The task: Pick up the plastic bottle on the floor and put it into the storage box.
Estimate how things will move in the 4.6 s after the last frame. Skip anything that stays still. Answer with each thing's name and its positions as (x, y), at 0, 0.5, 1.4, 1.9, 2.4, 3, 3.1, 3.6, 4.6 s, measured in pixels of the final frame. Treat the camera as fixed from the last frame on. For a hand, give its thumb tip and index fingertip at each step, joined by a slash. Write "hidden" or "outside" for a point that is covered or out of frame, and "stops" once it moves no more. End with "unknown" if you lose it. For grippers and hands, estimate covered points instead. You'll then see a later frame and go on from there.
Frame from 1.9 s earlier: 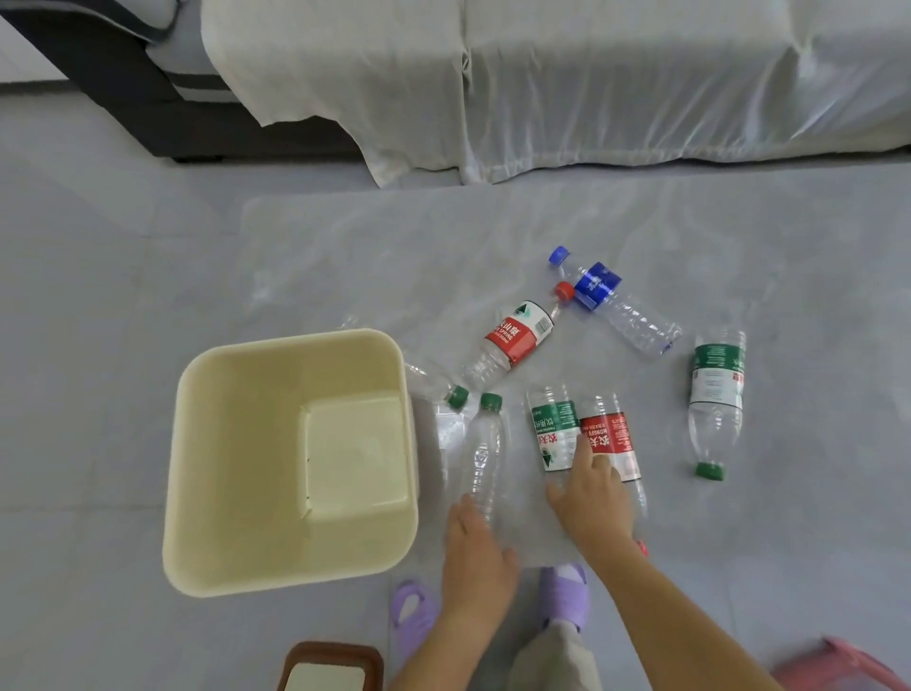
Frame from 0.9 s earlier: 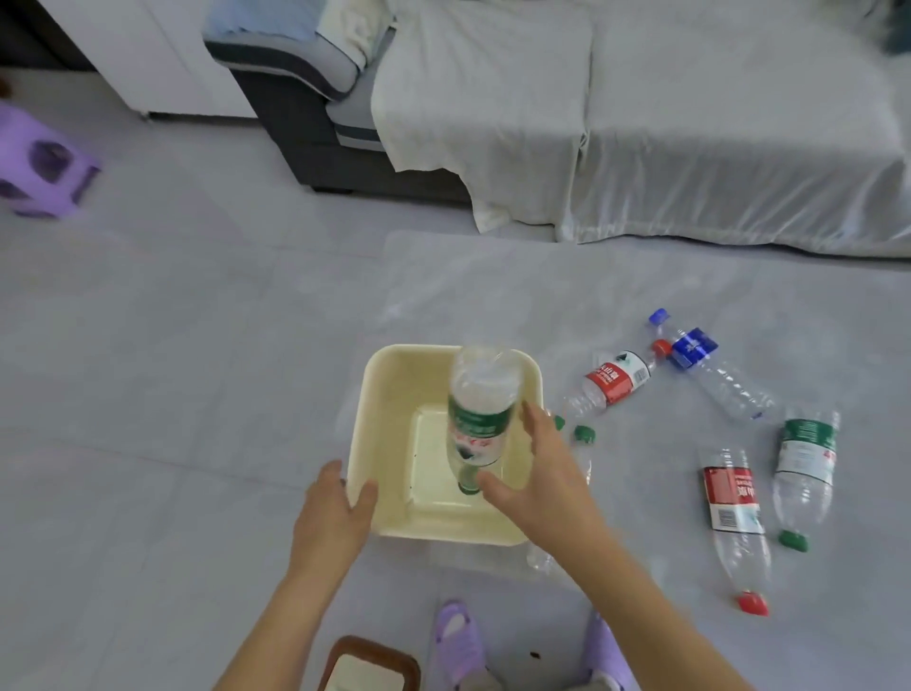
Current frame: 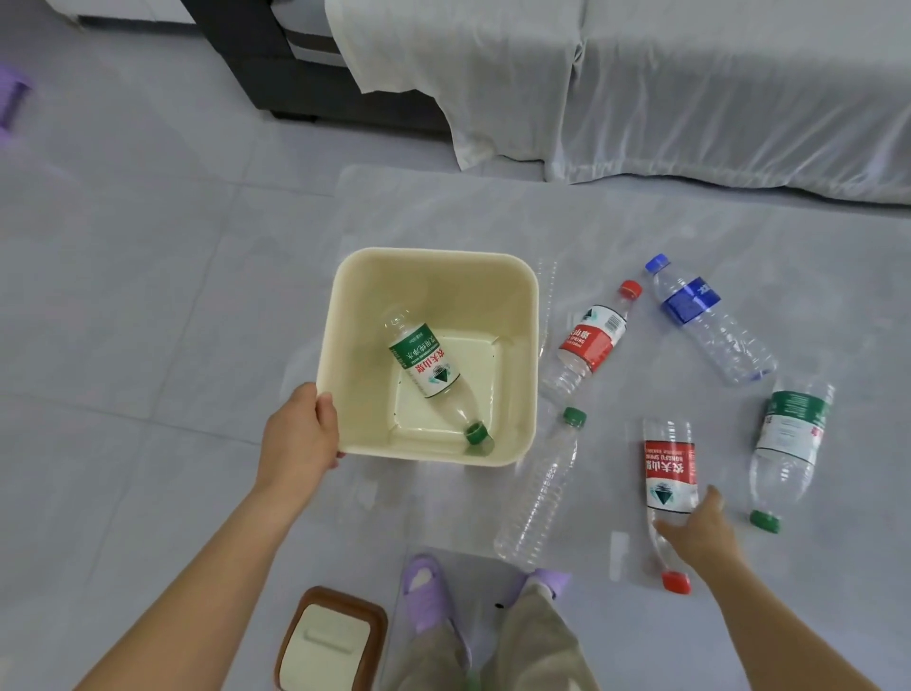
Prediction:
red-label plastic bottle: (670, 496) (710, 389) (437, 426) stops
clear unlabeled bottle with green cap: (541, 489) (541, 489) (541, 489) (637, 455) (385, 287) (424, 321) stops
green-label plastic bottle: (789, 447) (789, 447) (789, 447) (789, 447) (789, 447) (789, 447) (789, 447) (789, 447) (456, 372)
left hand: (321, 392)/(327, 416) (322, 392)/(324, 413) (512, 404)/(499, 353) (633, 524)/(577, 392) (446, 300)/(376, 213) (485, 397)/(472, 368) (515, 404)/(480, 368) (519, 425)/(460, 369) (347, 399)/(315, 356)
right hand: (656, 527)/(702, 502) (655, 450)/(683, 413) (615, 521)/(679, 505) (669, 418)/(619, 445) (637, 377)/(601, 367) (793, 514)/(831, 526) (790, 509)/(844, 514) (765, 463)/(821, 465) (506, 390)/(544, 313)

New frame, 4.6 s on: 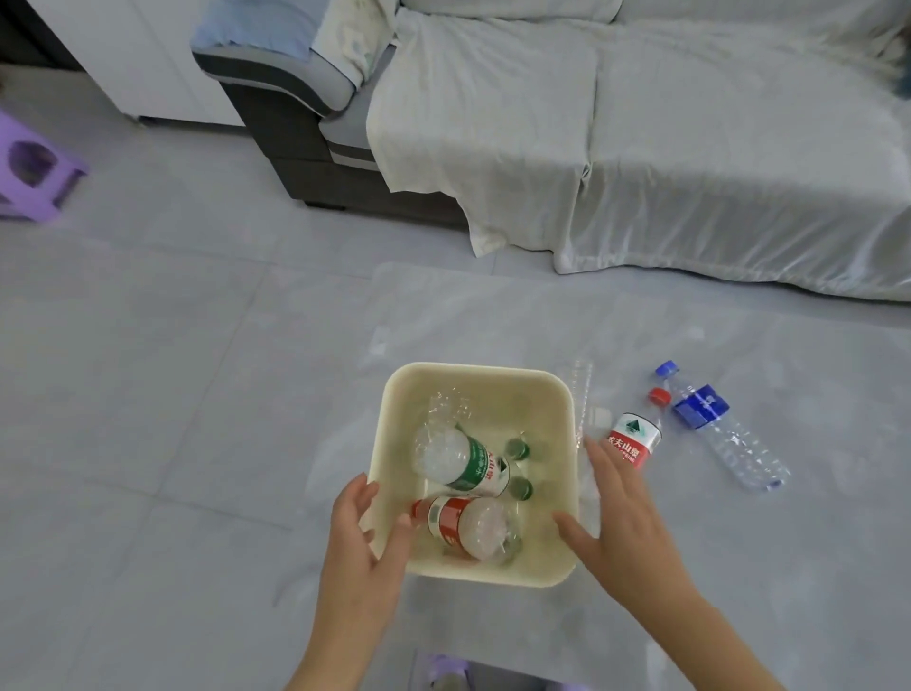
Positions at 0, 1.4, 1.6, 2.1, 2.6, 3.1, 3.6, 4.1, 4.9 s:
red-label plastic bottle: (632, 439) (630, 454) (650, 438) (425, 312) (224, 398) (421, 478) (528, 487) (555, 467) (530, 484)
blue-label plastic bottle: (720, 426) (708, 433) (725, 436) (778, 366) (435, 485) stops
left hand: (404, 516)/(372, 469) (630, 498)/(593, 479) (657, 481)/(610, 468) (344, 378)/(358, 368) (134, 482)/(159, 467) (396, 529)/(355, 423) (556, 493)/(520, 389) (463, 517)/(447, 452) (434, 517)/(439, 495)
right hand: (553, 510)/(586, 434) (751, 492)/(768, 463) (755, 490)/(781, 468) outside (422, 521)/(453, 406) (629, 536)/(675, 474) (656, 544)/(694, 486) (652, 393)/(651, 390) (515, 473)/(535, 440)

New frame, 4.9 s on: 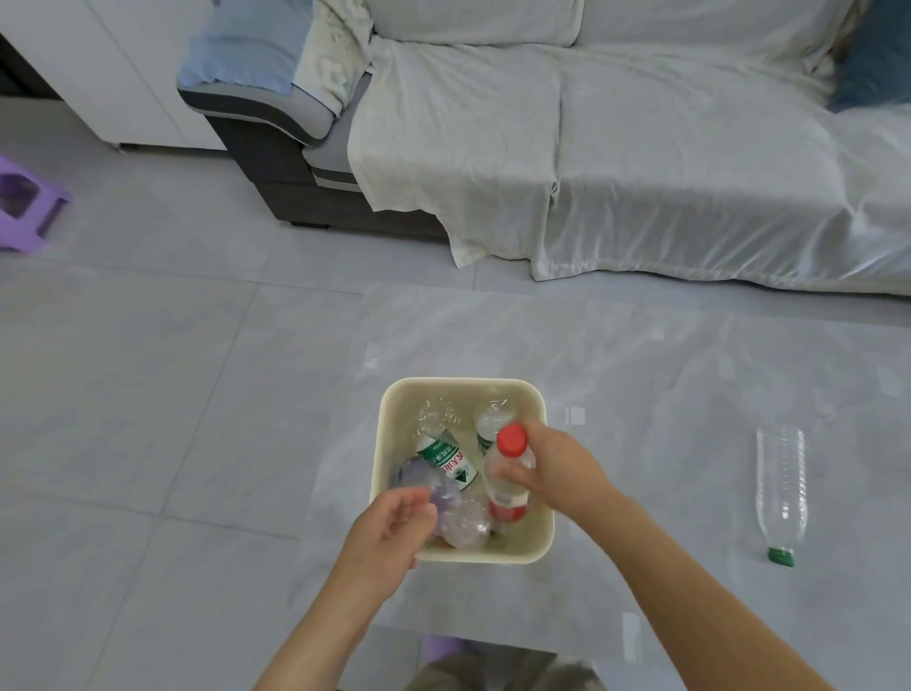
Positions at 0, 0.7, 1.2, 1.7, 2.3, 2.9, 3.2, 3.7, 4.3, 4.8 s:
red-label plastic bottle: (510, 476) (518, 498) (518, 498) (518, 498) (518, 498) (518, 498) (518, 498) (518, 498) (513, 477) (522, 534)
clear unlabeled bottle with green cap: (781, 492) (781, 492) outside (885, 485) (630, 456) (418, 457) (418, 372) (423, 419) (425, 459) (341, 389)
left hand: (430, 507)/(434, 489) (779, 522)/(781, 502) (825, 526)/(775, 490) (777, 466)/(714, 419) (605, 430)/(563, 347) (451, 462)/(414, 365) (431, 368)/(379, 299) (441, 435)/(418, 368) (432, 466)/(390, 426) (364, 410)/(317, 356)
right hand: (496, 467)/(513, 439) (822, 530)/(849, 509) (849, 530)/(900, 531) (772, 539)/(782, 498) (588, 527)/(620, 428) (573, 500)/(585, 460) (570, 512)/(582, 474) (565, 523)/(575, 484) (510, 491)/(513, 463) (420, 461)/(417, 442)

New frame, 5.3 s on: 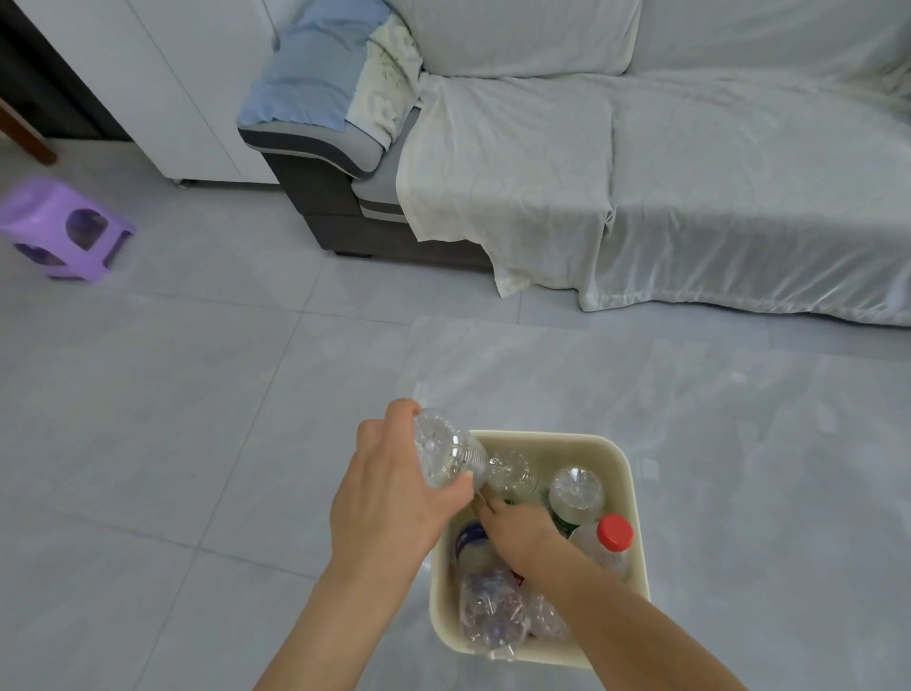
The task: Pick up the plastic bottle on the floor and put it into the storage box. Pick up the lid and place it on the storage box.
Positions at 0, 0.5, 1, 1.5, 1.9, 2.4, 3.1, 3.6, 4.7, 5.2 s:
green-label plastic bottle: hidden hidden (516, 543) (530, 568) (530, 568) (530, 568) hidden hidden hidden hidden
clear unlabeled bottle with green cap: (450, 453) (456, 450) (480, 503) (466, 521) (466, 521) (466, 521) hidden hidden hidden hidden
left hand: (469, 468)/(421, 408) (473, 470)/(424, 416) (492, 524)/(461, 484) (480, 644)/(456, 560) (502, 609)/(476, 551) outside/(490, 672) outside outside outside outside
right hand: (508, 535)/(477, 487) (496, 518)/(478, 474) (535, 610)/(520, 563) (659, 609)/(642, 554) (587, 631)/(596, 578) outside/(623, 669) outside outside outside outside

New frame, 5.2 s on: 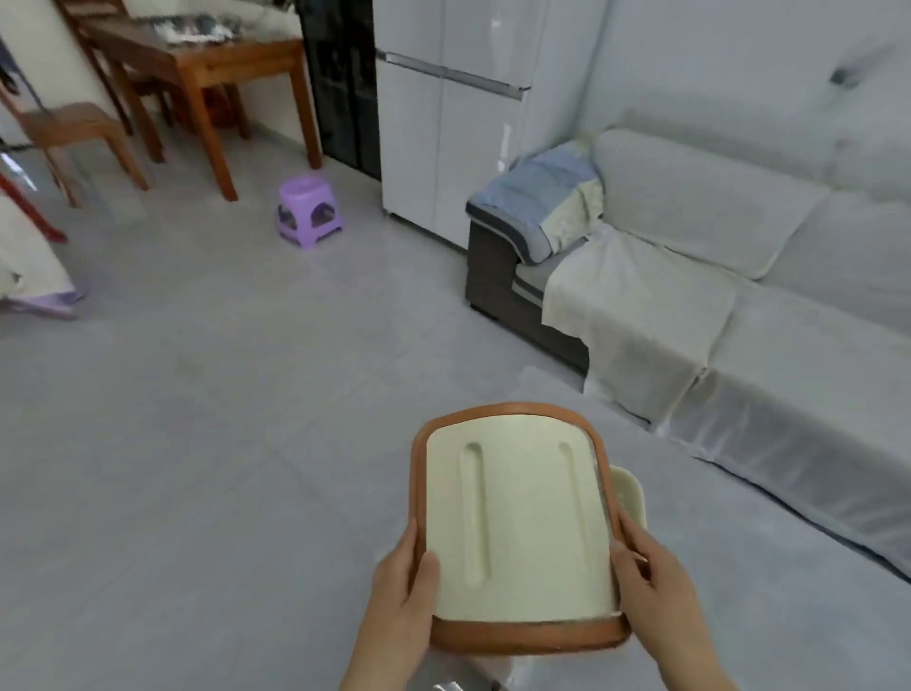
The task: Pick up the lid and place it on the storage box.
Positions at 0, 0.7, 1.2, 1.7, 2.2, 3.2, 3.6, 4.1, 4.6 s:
cream lid with brown rim: (520, 527) (574, 530) (571, 537) (576, 537) (572, 537) (369, 436) (337, 444) (377, 479) (401, 490)
left hand: (430, 538)/(428, 499) (520, 502)/(519, 486) (508, 509)/(496, 490) (529, 482)/(519, 466) (522, 480)/(503, 481) (324, 380)/(325, 395) (297, 394)/(300, 413) (333, 475)/(348, 485) (361, 487)/(376, 504)
right hand: (612, 543)/(607, 499) (652, 551)/(651, 533) (647, 557)/(652, 540) (645, 534)/(657, 506) (638, 531)/(651, 512) (411, 440)/(412, 462) (376, 440)/(375, 458) (413, 451)/(420, 451) (414, 444)/(425, 447)

